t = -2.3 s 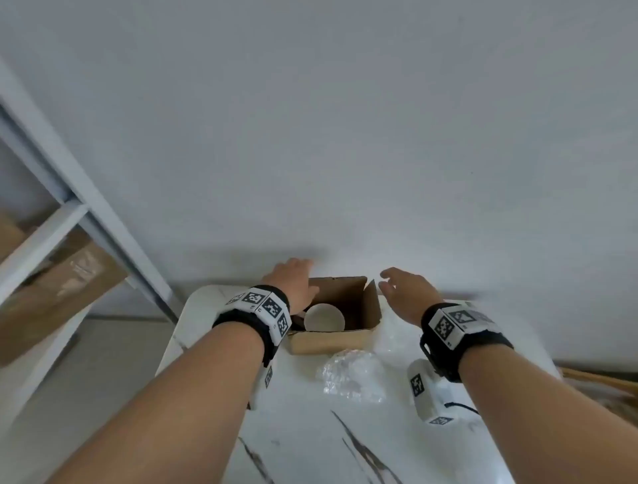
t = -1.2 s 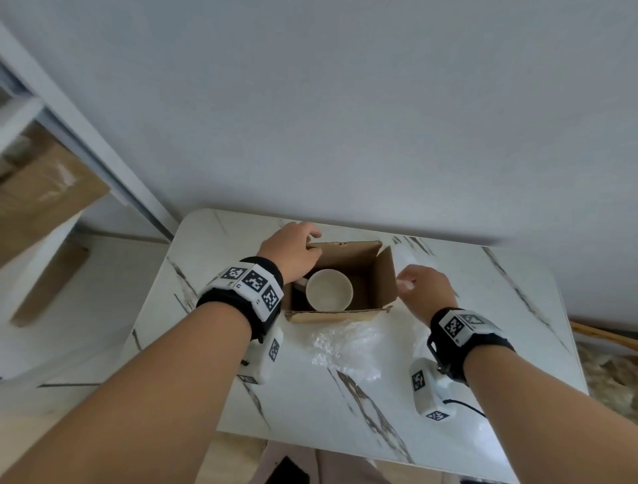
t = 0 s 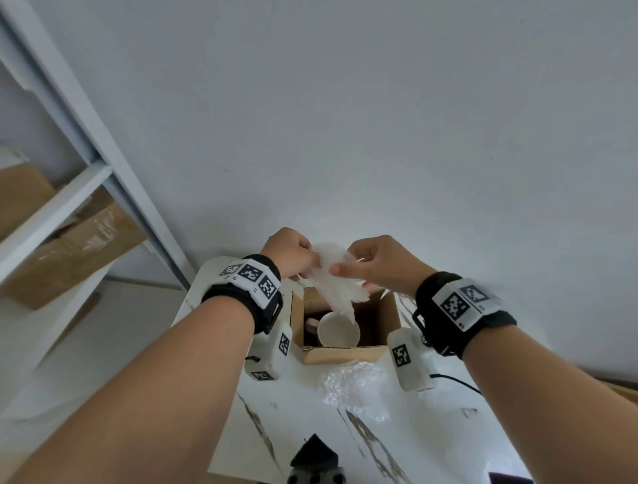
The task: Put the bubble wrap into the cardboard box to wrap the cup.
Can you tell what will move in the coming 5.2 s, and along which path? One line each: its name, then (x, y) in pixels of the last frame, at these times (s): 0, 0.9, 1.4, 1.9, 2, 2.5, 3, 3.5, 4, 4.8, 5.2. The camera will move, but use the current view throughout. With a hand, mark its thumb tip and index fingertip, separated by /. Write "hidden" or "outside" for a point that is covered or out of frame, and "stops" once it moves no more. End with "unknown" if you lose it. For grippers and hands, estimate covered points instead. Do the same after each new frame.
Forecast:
small bubble wrap piece: (335, 279) (306, 304) (311, 320) (303, 319) (301, 318) (305, 321) (306, 322) (308, 324) (312, 318) stops
open cardboard box: (345, 327) (345, 327) (339, 318) (335, 326) (335, 324) (337, 330) (331, 330) (333, 330) (337, 329) (339, 323) (334, 311)
left hand: (318, 260)/(316, 268) (297, 323)/(312, 288) (285, 317)/(318, 292) (296, 321)/(304, 294) (295, 320)/(305, 297) (294, 318)/(305, 298) (296, 318)/(308, 299) (296, 320)/(308, 300) (295, 316)/(307, 297) (292, 305)/(302, 292) (294, 284)/(295, 261)
right hand: (327, 267)/(346, 277) (328, 300)/(306, 291) (351, 338)/(321, 331) (312, 342)/(314, 346) (315, 340)/(315, 345) (329, 346)/(303, 326) (323, 344)/(314, 344) (332, 348)/(313, 347) (353, 325)/(359, 329) (358, 318)/(356, 324) (357, 286)/(365, 296)

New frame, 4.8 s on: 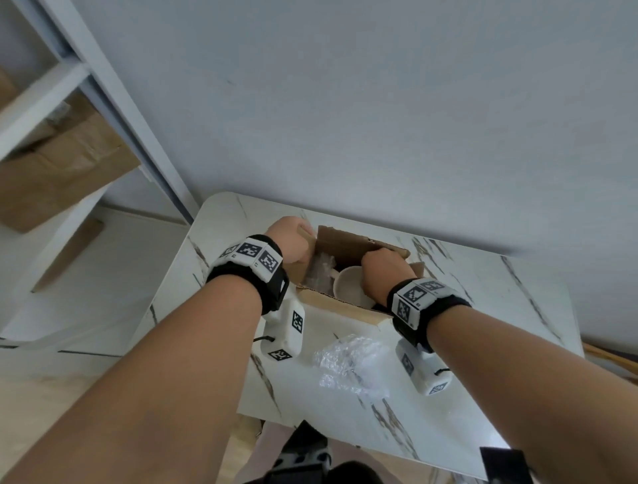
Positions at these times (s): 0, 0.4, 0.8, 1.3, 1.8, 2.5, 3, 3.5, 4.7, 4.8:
crumpled bubble wrap piece: (353, 365) (353, 365) (353, 365) (353, 365) (369, 356) (387, 226) (364, 230) (365, 210) (364, 227) (360, 225)
open cardboard box: (353, 276) (348, 263) (360, 266) (349, 265) (350, 266) (350, 275) (350, 275) (350, 275) (347, 262) (345, 262)
left hand: (301, 252)/(313, 238) (305, 229)/(308, 202) (337, 228)/(350, 206) (328, 242)/(341, 219) (329, 246)/(340, 225) (373, 156)/(386, 221) (329, 198)/(339, 203) (348, 207)/(338, 196) (318, 232)/(326, 238) (315, 232)/(314, 240)
right hand: (373, 272)/(369, 278) (378, 237)/(385, 249) (423, 279)/(429, 295) (357, 351)/(363, 331) (371, 332)/(372, 330) (407, 217)/(407, 222) (403, 226)/(392, 227) (375, 225)/(383, 220) (377, 226)/(374, 227) (369, 230)/(369, 233)

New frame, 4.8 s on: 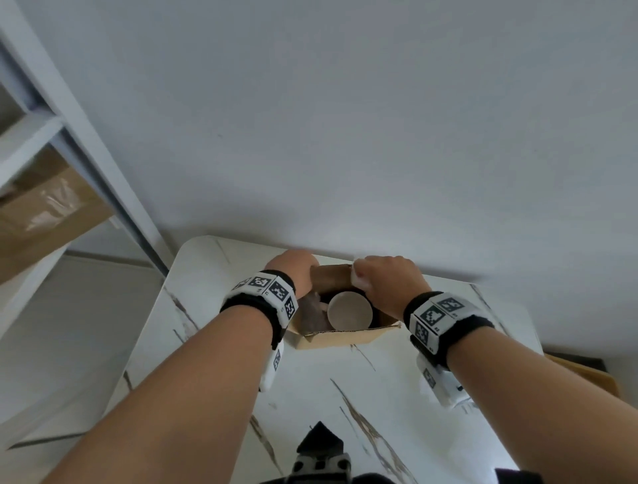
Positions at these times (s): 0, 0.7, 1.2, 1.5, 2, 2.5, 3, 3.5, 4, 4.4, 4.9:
crumpled bubble wrap piece: (358, 274) (359, 283) (360, 288) (359, 293) (369, 295) (357, 297) (369, 284) (367, 285) (367, 287) (363, 291) hidden
open cardboard box: (342, 309) (343, 304) (347, 310) (353, 309) (354, 304) (349, 292) (346, 299) (341, 298) (348, 299) (345, 300) (343, 294)
left hand: (307, 279)/(309, 288) (304, 281)/(316, 283) (339, 270)/(339, 250) (343, 295)/(339, 229) (335, 258)/(331, 249) (344, 303)/(338, 242) (324, 303)/(336, 242) (323, 303)/(334, 242) (325, 306)/(335, 243) (333, 301)/(337, 243) (317, 290)/(332, 248)
right hand: (363, 275)/(363, 279) (365, 302)/(364, 295) (371, 305)/(359, 281) (374, 305)/(367, 291) (377, 311)/(372, 306) (375, 311)/(374, 312) (379, 306)/(376, 294) (376, 283)/(380, 288) (385, 309)/(365, 302) (368, 304)/(367, 300) (362, 294)/(363, 301)

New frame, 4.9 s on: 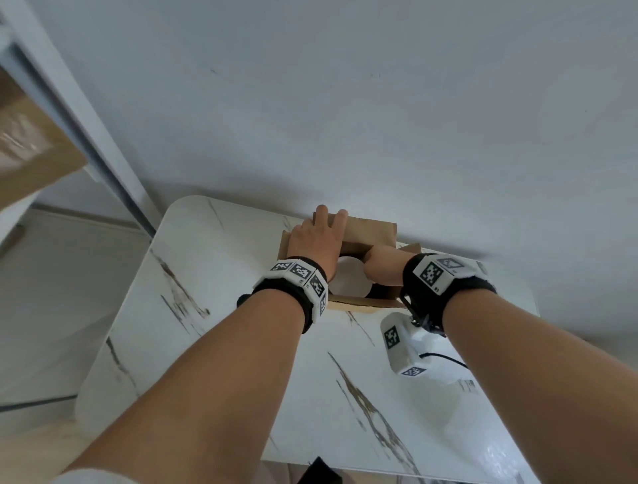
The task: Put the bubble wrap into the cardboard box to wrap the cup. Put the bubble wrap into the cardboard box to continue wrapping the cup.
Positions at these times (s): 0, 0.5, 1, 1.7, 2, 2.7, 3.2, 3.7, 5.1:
clear bubble wrap piece: hidden hidden (438, 343) (438, 343) (433, 344) (432, 325) (457, 287) (489, 248) (373, 251)
large bubble wrap sheet: (483, 441) (483, 441) (483, 441) (483, 441) (483, 441) (487, 449) (498, 386) (483, 387) (483, 387)
open cardboard box: (347, 266) (355, 271) (339, 267) (339, 267) (339, 267) (339, 267) (339, 267) (339, 267) (351, 284)
left hand: (320, 260)/(338, 216) (337, 258)/(345, 198) (425, 249)/(432, 255) (462, 351)/(459, 318) (446, 347)/(442, 318) (429, 313)/(426, 302) (460, 284)/(453, 274) (514, 265)/(504, 235) (343, 280)/(346, 251)
right hand: (368, 267)/(367, 274) (373, 271)/(370, 272) (504, 306)/(481, 311) (477, 392)/(494, 370) (464, 383)/(485, 403) (468, 398)/(472, 400) (504, 348)/(499, 341) (534, 260)/(533, 259) (407, 255)/(410, 250)

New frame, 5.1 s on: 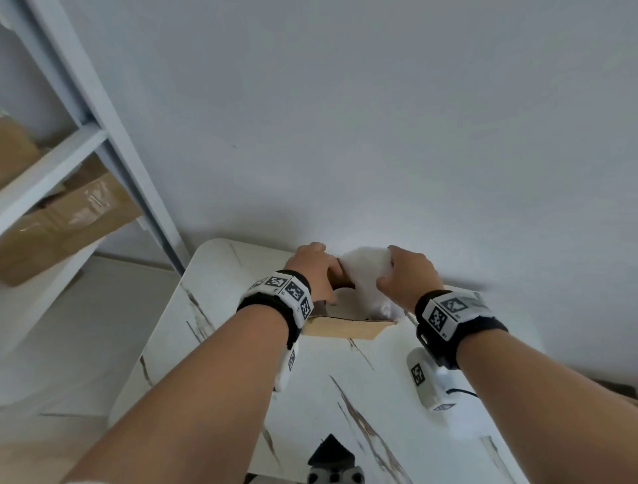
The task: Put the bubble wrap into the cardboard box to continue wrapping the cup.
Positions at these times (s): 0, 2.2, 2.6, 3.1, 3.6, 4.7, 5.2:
clear bubble wrap piece: (369, 281) (370, 300) (378, 311) (374, 311) hidden hidden hidden
open cardboard box: (347, 309) (355, 297) (359, 299) stops
left hand: (336, 303)/(339, 279) (343, 311)/(342, 278) (346, 309)/(343, 277) (340, 312)/(342, 273) (334, 303)/(341, 276) (338, 318)/(343, 277) (340, 308)/(344, 272)
right hand: (388, 279)/(390, 274) (393, 310)/(397, 319) (386, 308)/(387, 317) (388, 316)/(386, 313) (382, 316)/(389, 316) (366, 320)/(369, 324) (378, 303)/(384, 310)

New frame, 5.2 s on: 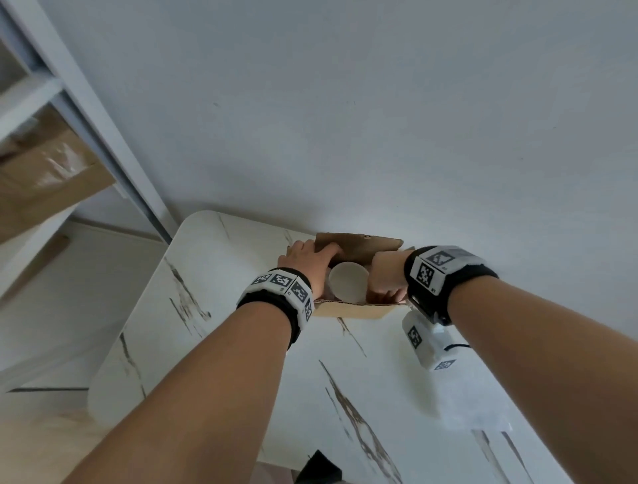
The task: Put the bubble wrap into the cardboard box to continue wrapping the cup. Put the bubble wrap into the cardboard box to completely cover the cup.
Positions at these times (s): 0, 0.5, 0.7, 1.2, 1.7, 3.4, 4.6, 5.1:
large bubble wrap sheet: (473, 399) (473, 399) (473, 399) (473, 399) (473, 399) (395, 231) (356, 266) (363, 278)
left hand: (332, 291)/(339, 253) (325, 276)/(341, 255) (340, 259)/(351, 245) (388, 261)/(396, 263) (382, 270)/(389, 274) (360, 229)/(354, 170) (316, 260)/(328, 241) (354, 274)/(364, 263)
right hand: (374, 289)/(379, 297) (364, 297)/(368, 290) (375, 287)/(371, 292) (460, 334)/(457, 330) (433, 383)/(440, 351) (408, 225)/(407, 216) (357, 277)/(370, 275) (367, 257)/(365, 261)

